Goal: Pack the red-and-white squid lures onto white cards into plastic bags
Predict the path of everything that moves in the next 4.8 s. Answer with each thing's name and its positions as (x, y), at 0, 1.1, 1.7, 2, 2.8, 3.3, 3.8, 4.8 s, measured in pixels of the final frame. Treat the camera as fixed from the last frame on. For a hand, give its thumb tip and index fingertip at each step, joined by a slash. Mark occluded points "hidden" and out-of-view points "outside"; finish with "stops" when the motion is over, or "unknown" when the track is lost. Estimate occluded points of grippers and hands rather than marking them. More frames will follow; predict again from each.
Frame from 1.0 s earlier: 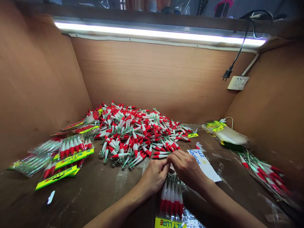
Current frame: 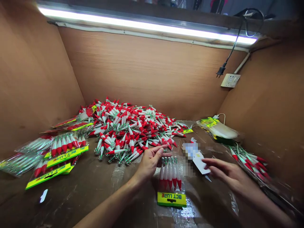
filled clear lure bag with yellow header: (171, 182) (166, 187) (167, 190) (165, 191) (160, 194) (166, 189) (121, 151) (66, 128)
white card sleeve with blue lettering: (198, 159) (198, 159) (198, 159) (198, 159) (198, 159) (198, 159) (189, 153) (175, 155)
left hand: (166, 148)/(168, 146) (161, 161)/(164, 162) (166, 174)/(168, 154) (166, 174)/(167, 165) (157, 195)/(167, 170) (172, 208)/(178, 178) (122, 158)/(128, 138) (166, 189)/(175, 157)
right hand: (211, 169)/(206, 163) (172, 162)/(171, 164) (172, 163)/(170, 167) (173, 165)/(167, 166) (191, 179)/(175, 181) (177, 173)/(177, 173) (188, 156)/(190, 144) (175, 162)/(169, 146)

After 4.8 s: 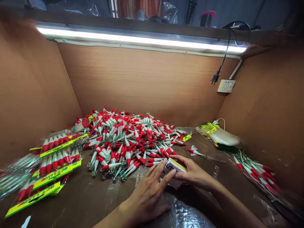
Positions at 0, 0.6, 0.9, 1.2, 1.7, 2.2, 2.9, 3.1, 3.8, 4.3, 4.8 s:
white card sleeve with blue lettering: (175, 170) (172, 189) (168, 182) (168, 180) (167, 181) (171, 182) (169, 181) (167, 181) (170, 183) (169, 182) (171, 184)
red-and-white squid lure: hidden hidden (179, 145) (180, 181) (177, 187) (178, 188) (179, 189) (179, 191) (178, 193) stops
red-and-white squid lure: (196, 153) (196, 153) (196, 153) (196, 153) (196, 153) (192, 147) (178, 181) (178, 185) (176, 187) (177, 188) (178, 190)
red-and-white squid lure: hidden hidden hidden hidden hidden hidden hidden hidden (184, 141) (178, 180) (179, 185)
left hand: (167, 210)/(175, 171) (166, 207)/(168, 180) (163, 199)/(164, 170) (162, 197)/(164, 169) (162, 199)/(165, 168) (162, 199)/(165, 166) (163, 197)/(164, 166) (164, 199)/(165, 166) (162, 200)/(165, 166) (164, 198)/(166, 165) (163, 200)/(165, 166)
right hand: (175, 178)/(169, 158) (173, 143)/(172, 144) (183, 146)/(180, 145) (188, 181)/(185, 184) (181, 189)/(177, 190) (195, 149)/(187, 145) (178, 182)/(177, 186) (179, 188)/(177, 193) (185, 145)/(182, 143) (178, 179)/(176, 183) (180, 169)/(176, 168)

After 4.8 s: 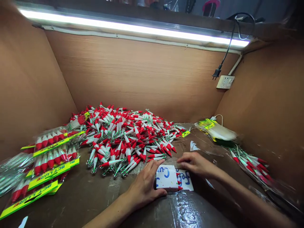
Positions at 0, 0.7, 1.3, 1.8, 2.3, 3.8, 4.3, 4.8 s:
red-and-white squid lure: hidden (179, 136) (178, 168) (177, 175) (176, 170) (177, 173) (177, 172) hidden
red-and-white squid lure: hidden hidden hidden hidden (175, 134) (176, 167) (177, 168) hidden
left hand: (163, 194)/(165, 161) (163, 191)/(164, 160) (164, 190)/(164, 160) (163, 193)/(163, 161) (163, 195)/(163, 161) (163, 192)/(163, 161) (164, 190)/(167, 167) (138, 146)/(154, 150)
right hand: (180, 163)/(175, 163) (182, 140)/(179, 138) (181, 167)/(176, 166) (176, 163)/(174, 165) (176, 137)/(175, 138) (175, 168)/(175, 173) (201, 146)/(198, 147) (180, 171)/(170, 168)

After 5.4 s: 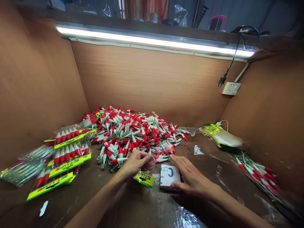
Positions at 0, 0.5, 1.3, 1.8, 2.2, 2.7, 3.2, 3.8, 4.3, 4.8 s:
white card sleeve with blue lettering: (171, 177) (198, 194) (212, 193) (207, 196) (202, 199) (198, 202) (186, 197) (186, 199) stops
clear plastic bag with yellow header: (150, 172) (154, 179) (170, 174) (151, 198) (149, 195) (149, 205) (161, 187) (149, 182) (142, 181) (143, 180)
red-and-white squid lure: hidden hidden (199, 189) (197, 201) (193, 208) (192, 212) (180, 206) hidden hidden hidden
red-and-white squid lure: hidden hidden (201, 185) (198, 196) (194, 201) (192, 205) (180, 199) hidden hidden hidden
red-and-white squid lure: hidden hidden (203, 182) (199, 190) (194, 195) (191, 198) (180, 193) hidden hidden hidden
red-and-white squid lure: hidden hidden (204, 180) (200, 184) (195, 189) (191, 191) (179, 187) hidden hidden hidden
red-and-white squid lure: hidden hidden (207, 177) (201, 178) (195, 183) (190, 185) (179, 182) hidden hidden hidden
left hand: (155, 155)/(154, 164) (159, 163)/(157, 172) (164, 177)/(173, 175) (164, 184)/(160, 195) (163, 182)/(159, 190) (163, 191)/(156, 193) (162, 186)/(176, 172) (168, 192)/(178, 190) (170, 193)/(174, 188) (172, 189)/(172, 190)
right hand: (174, 184)/(170, 156) (209, 192)/(189, 188) (225, 211)/(216, 175) (225, 220)/(216, 181) (223, 223)/(208, 185) (220, 224)/(203, 184) (209, 216)/(191, 176) (208, 219)/(189, 176) (206, 219)/(186, 176) (201, 222)/(187, 176)

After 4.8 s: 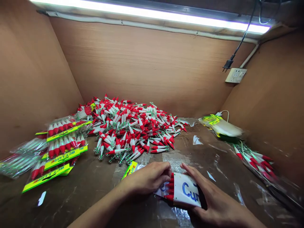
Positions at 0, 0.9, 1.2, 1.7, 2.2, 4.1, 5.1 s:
white card sleeve with blue lettering: (182, 189) (199, 195) (196, 196) (194, 189) (189, 190) (163, 148) (200, 123)
clear plastic bag with yellow header: (140, 171) (165, 172) (158, 172) (156, 169) (156, 178) (162, 171) (174, 161)
left hand: (170, 178)/(170, 179) (174, 183)/(171, 181) (181, 204)/(179, 193) (174, 185)/(174, 189) (182, 202)/(183, 200) (163, 148)/(167, 137) (182, 170)/(179, 166)
right hand: (197, 208)/(184, 166) (216, 216)/(205, 175) (208, 217)/(198, 174) (204, 209)/(197, 169) (197, 209)/(181, 176) (183, 148)/(178, 135) (208, 121)/(204, 121)

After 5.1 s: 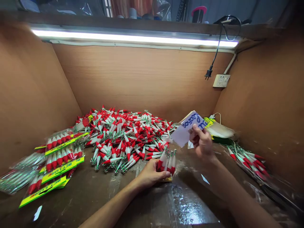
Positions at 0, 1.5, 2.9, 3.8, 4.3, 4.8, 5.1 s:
white card sleeve with blue lettering: (189, 128) (183, 142) stops
clear plastic bag with yellow header: (166, 166) (158, 162) (162, 172) (163, 170) (161, 171) (160, 172) (163, 173)
left hand: (173, 175)/(172, 171) (158, 151)/(159, 152) (162, 158)/(161, 160) (168, 165)/(167, 160) (166, 165)/(163, 164) (165, 161)/(161, 163) (165, 161)/(163, 160)
right hand: (194, 126)/(193, 126) (165, 147)/(164, 148) (166, 152)/(164, 153) stops

